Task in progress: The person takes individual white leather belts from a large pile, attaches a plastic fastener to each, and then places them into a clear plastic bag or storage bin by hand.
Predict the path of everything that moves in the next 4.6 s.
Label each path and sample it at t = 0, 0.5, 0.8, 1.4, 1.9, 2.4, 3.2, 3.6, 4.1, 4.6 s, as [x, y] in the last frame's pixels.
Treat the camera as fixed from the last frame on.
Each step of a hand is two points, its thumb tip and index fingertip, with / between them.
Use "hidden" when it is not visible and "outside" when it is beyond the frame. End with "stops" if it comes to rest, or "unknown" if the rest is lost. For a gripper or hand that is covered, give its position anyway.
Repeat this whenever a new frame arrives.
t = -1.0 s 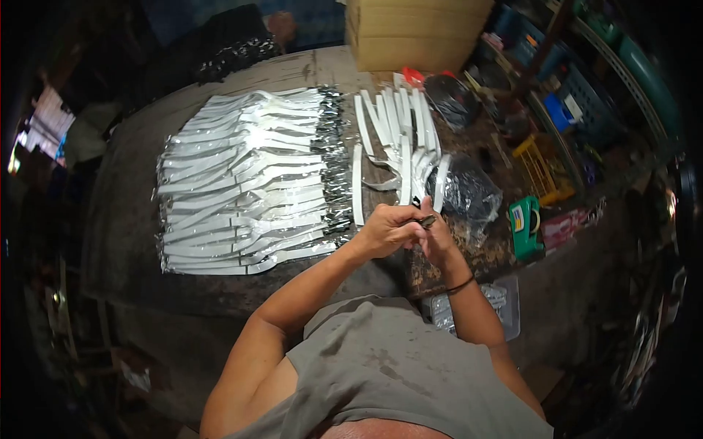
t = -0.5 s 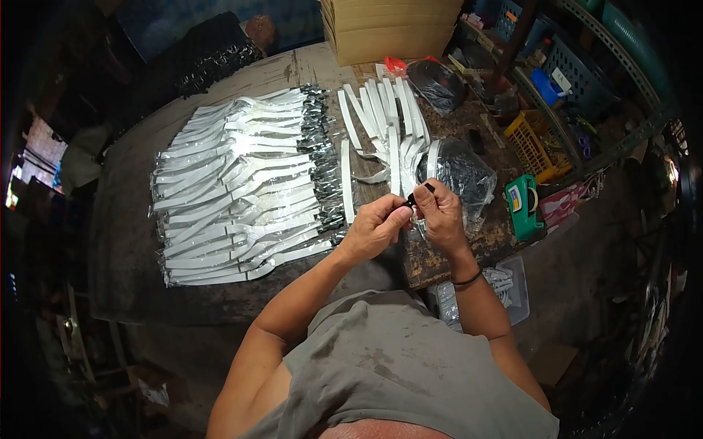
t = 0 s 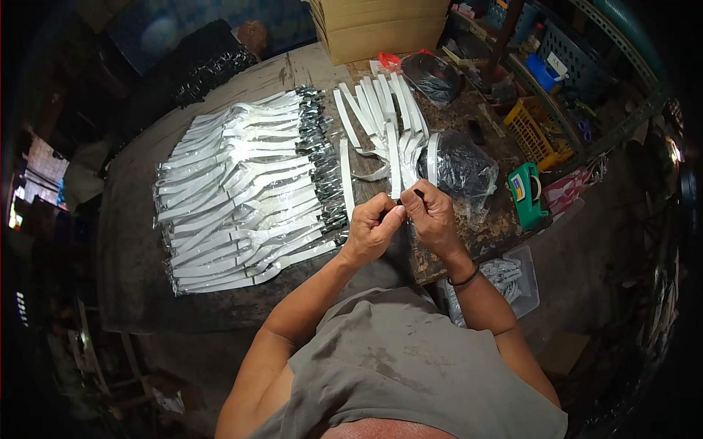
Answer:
white belt with black fastener in clear plastic sleeve: [406, 201] [412, 195] [414, 212] [410, 202] [414, 206] [417, 203] [410, 196] [428, 226] [496, 268] [446, 221]
left hand: [403, 212]/[397, 214] [408, 206]/[399, 191] [408, 222]/[401, 214] [408, 217]/[399, 196] [406, 215]/[405, 200] [409, 220]/[406, 189] [408, 196]/[416, 201] [423, 246]/[433, 233] [424, 325]/[459, 313] [355, 317]/[376, 304]
right hand: [403, 193]/[413, 206] [419, 181]/[421, 202] [420, 197]/[429, 213] [419, 189]/[421, 211] [420, 201]/[427, 213] [424, 194]/[431, 206] [405, 174]/[410, 174] [434, 191]/[438, 189] [639, 115]/[641, 92] [605, 16]/[604, 8]

